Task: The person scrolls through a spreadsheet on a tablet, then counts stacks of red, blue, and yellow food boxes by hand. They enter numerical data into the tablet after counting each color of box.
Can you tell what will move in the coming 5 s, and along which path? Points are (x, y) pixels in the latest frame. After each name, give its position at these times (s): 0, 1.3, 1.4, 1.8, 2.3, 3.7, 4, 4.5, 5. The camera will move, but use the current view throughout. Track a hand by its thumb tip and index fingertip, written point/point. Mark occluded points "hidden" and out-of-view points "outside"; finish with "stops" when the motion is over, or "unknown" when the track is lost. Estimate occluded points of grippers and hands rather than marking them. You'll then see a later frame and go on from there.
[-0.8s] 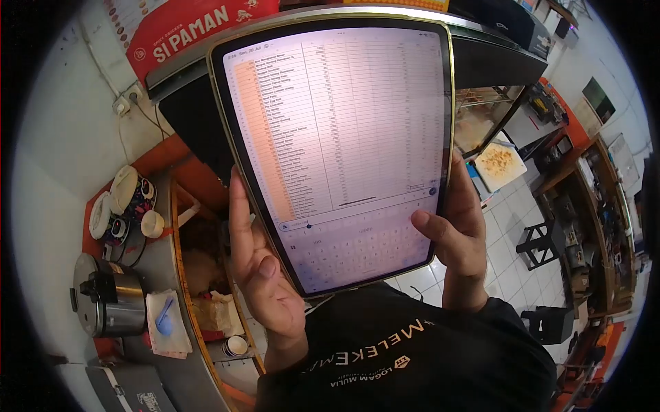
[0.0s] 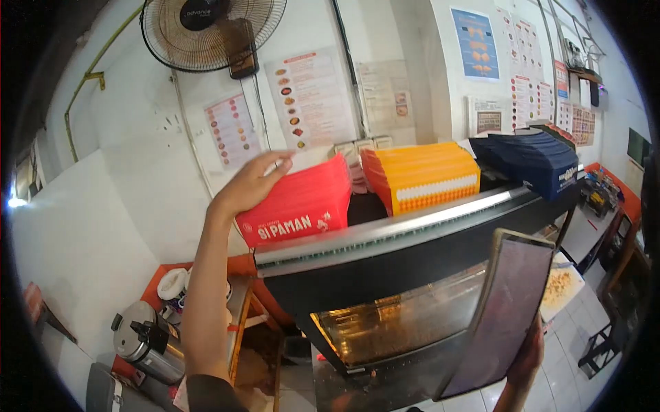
left hand: (289, 165)/(289, 163) (299, 172)/(307, 171) (300, 173)/(307, 173) (299, 176)/(308, 172) (300, 176)/(307, 172) (306, 183)/(311, 179) (306, 184)/(313, 180) (306, 188)/(313, 183) (311, 189)/(316, 183)
right hand: (544, 333)/(532, 301) (564, 270)/(551, 282) (561, 268)/(549, 282) (552, 261)/(544, 282) (544, 259)/(543, 286) (538, 251)/(543, 280) (544, 250)/(544, 276) (555, 246)/(549, 265) (564, 248)/(556, 259)

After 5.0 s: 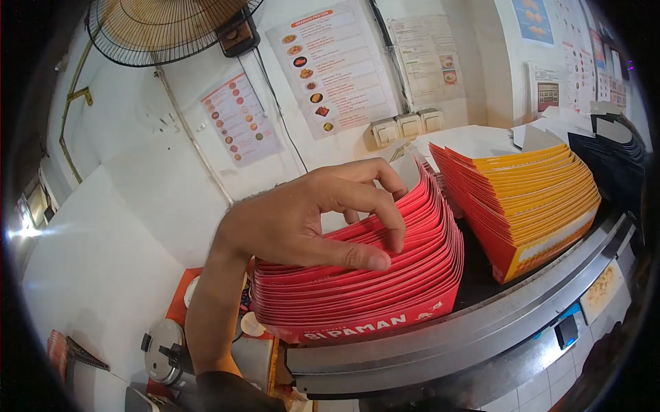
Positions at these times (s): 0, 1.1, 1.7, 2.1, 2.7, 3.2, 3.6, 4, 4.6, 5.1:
tablet with yellowish case: hidden hidden hidden hidden hidden hidden hidden (597, 352) (594, 375) hidden
left hand: (382, 269)/(389, 251) (400, 282)/(404, 265) (403, 284)/(403, 268) (406, 287)/(407, 272) (402, 293)/(410, 278) (399, 305)/(409, 289) (395, 316)/(409, 293) outside/(535, 395) unknown

